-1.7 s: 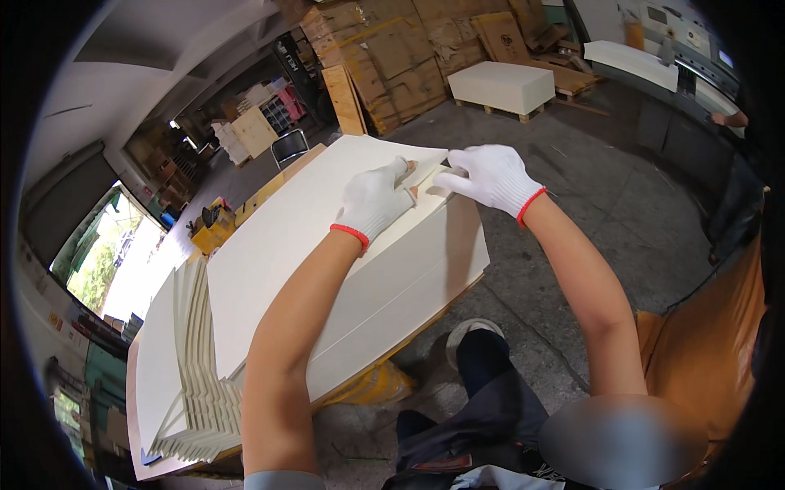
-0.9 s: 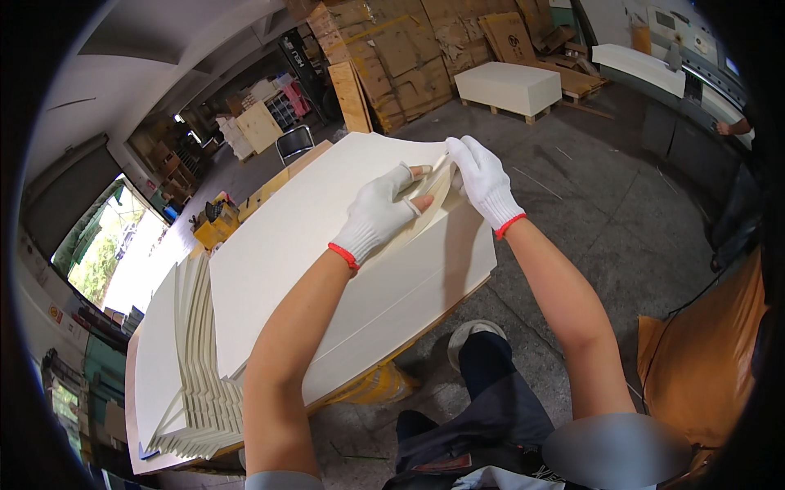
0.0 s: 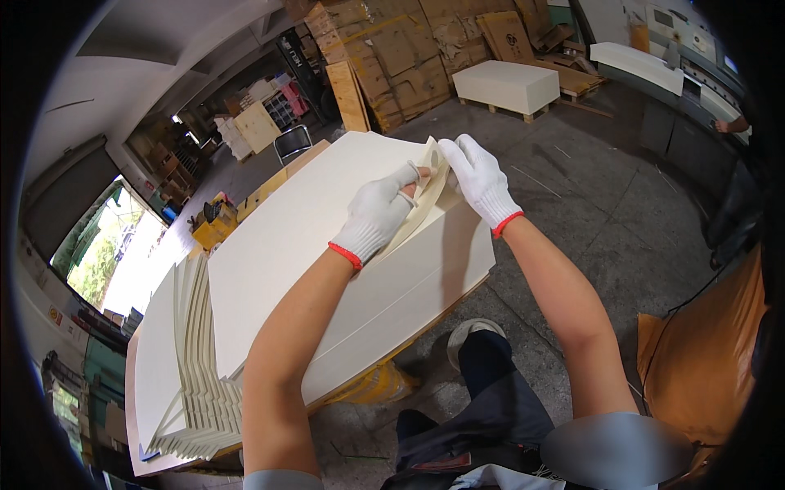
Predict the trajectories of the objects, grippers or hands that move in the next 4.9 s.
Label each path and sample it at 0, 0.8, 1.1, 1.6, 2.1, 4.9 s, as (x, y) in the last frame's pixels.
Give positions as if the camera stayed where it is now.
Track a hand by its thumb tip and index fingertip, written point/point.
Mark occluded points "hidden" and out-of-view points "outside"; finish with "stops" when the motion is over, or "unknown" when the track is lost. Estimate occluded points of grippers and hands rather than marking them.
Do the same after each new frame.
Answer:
batch of white paper sheets: (302, 224) (302, 224) (302, 224) (301, 225) (296, 230) (156, 350)
left hand: (420, 190)/(419, 173) (420, 187)/(430, 182) (431, 202)/(430, 186) (434, 211)/(432, 184) (421, 200)/(423, 166) (258, 402)/(228, 375)
right hand: (444, 141)/(454, 165) (456, 171)/(469, 167) (452, 147)/(460, 173) (455, 149)/(463, 174) (438, 148)/(427, 153) (413, 358)/(403, 356)

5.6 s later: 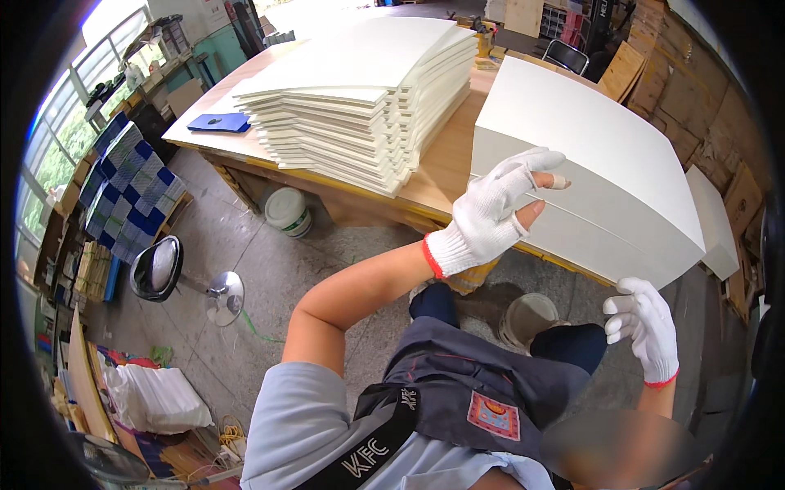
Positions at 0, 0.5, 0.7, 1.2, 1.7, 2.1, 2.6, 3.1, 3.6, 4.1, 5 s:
batch of white paper sheets: (599, 138) (599, 138) (599, 138) (608, 131) (614, 132) stops
left hand: (540, 207)/(558, 183) (635, 191)/(659, 172) (672, 172)/(683, 164) (663, 208)/(662, 196) (672, 213)/(677, 195) (671, 216)/(677, 196) (675, 205)/(679, 196) (675, 211)/(679, 196) (675, 221)/(678, 205) (679, 200)/(686, 200) (676, 222)/(684, 206)
right hand: (641, 293)/(622, 284) (712, 248)/(702, 238) (725, 243)/(714, 245) (695, 218)/(698, 235) (714, 205)/(699, 223) (714, 211)/(699, 224) (710, 206)/(697, 222) (712, 208)/(697, 223) (710, 207)/(697, 222) (692, 237)/(695, 247) (709, 215)/(695, 231)

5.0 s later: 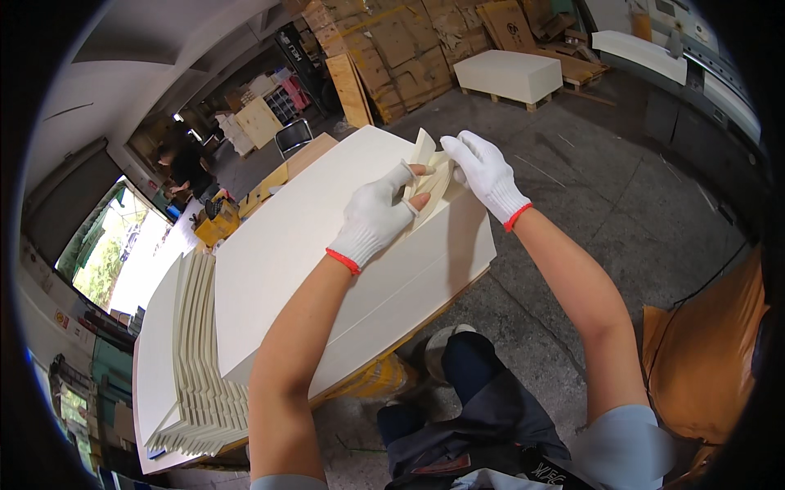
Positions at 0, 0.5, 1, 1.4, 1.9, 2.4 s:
right hand: (445, 139)/(458, 165) (450, 185)/(477, 182) (440, 140)/(454, 163) (446, 141)/(456, 161) stops

